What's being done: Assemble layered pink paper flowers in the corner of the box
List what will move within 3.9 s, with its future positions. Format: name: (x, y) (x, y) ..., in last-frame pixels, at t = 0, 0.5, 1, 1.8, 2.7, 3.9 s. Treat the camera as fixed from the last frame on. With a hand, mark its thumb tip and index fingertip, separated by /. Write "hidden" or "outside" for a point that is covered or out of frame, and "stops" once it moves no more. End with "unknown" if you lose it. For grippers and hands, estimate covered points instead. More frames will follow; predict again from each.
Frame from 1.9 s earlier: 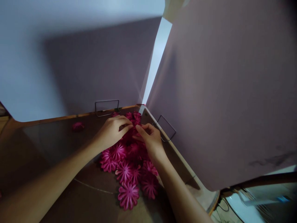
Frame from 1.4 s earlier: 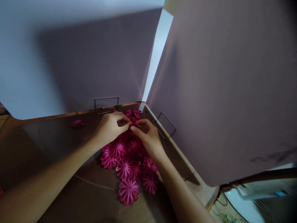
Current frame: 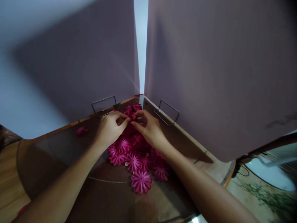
right hand: (133, 122)/(134, 117) (135, 121)/(134, 118) (134, 123)/(132, 117) (135, 124)/(131, 123) stops

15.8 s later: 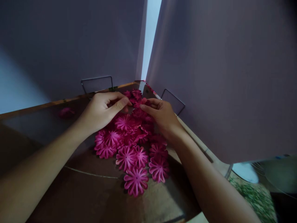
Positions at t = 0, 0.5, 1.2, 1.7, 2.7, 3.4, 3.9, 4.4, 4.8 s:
stack of pink paper flowers: (138, 108) (136, 109) (136, 110) (133, 113) (135, 108) (136, 109) (139, 109) (143, 107) (143, 106)
left hand: (130, 99)/(130, 104) (135, 107)/(133, 106) (136, 106)/(135, 102) (133, 102)/(137, 98) (133, 103)/(133, 97) (133, 104)/(134, 98) (135, 105)/(133, 99) (127, 96)/(127, 94) (124, 92)/(123, 90)
right hand: (139, 105)/(140, 103) (136, 107)/(136, 105) (136, 104)/(134, 106) (137, 106)/(133, 108) (135, 106)/(135, 108) (133, 109)/(132, 107) (138, 106)/(142, 108) (139, 104)/(138, 105) (139, 103)/(137, 103)

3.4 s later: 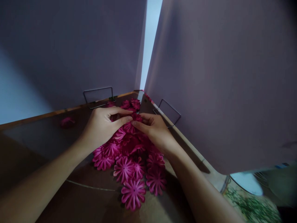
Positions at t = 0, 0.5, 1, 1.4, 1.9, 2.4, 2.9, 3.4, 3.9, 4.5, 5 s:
stack of pink paper flowers: (134, 121) (137, 121) (140, 120) (140, 119) (142, 118) (144, 117) (138, 119) (140, 120) (142, 117) (147, 116) (146, 116)
single pink paper flower: hidden hidden (129, 115) (128, 110) (122, 103) (123, 115) hidden hidden hidden hidden hidden
single pink paper flower: hidden hidden hidden hidden hidden hidden hidden (130, 117) (126, 108) (125, 113) hidden
left hand: (131, 117)/(132, 111) (133, 117)/(131, 112) (126, 109)/(126, 107) (123, 106)/(122, 104) (122, 106)/(119, 104) (119, 107)/(120, 112) (130, 113)/(130, 113) (127, 110)/(126, 113) (120, 103)/(120, 108) (120, 106)/(118, 112) (122, 109)/(122, 116)
right hand: (131, 122)/(130, 120) (136, 119)/(140, 120) (136, 117)/(136, 117) (137, 116)/(135, 115) (139, 115)/(141, 119) (141, 113)/(144, 118) (134, 119)/(141, 122) (133, 121)/(138, 120) (140, 114)/(142, 118) (144, 111)/(146, 117) (142, 113)/(146, 119)

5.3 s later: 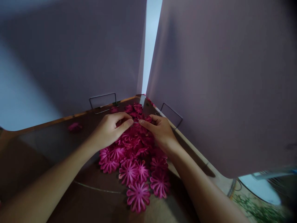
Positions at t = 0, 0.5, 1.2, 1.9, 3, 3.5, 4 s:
single pink paper flower: hidden hidden (132, 121) (116, 104) hidden hidden hidden
left hand: (134, 120)/(134, 121) (138, 124)/(137, 125) (129, 116)/(129, 118) (115, 107)/(115, 109) (135, 128)/(132, 128) (136, 127)/(135, 125) (136, 128)/(135, 127)
right hand: (139, 120)/(145, 127) (138, 122)/(145, 125) (137, 125)/(140, 124) (143, 122)/(143, 125) (137, 124)/(140, 126) stops

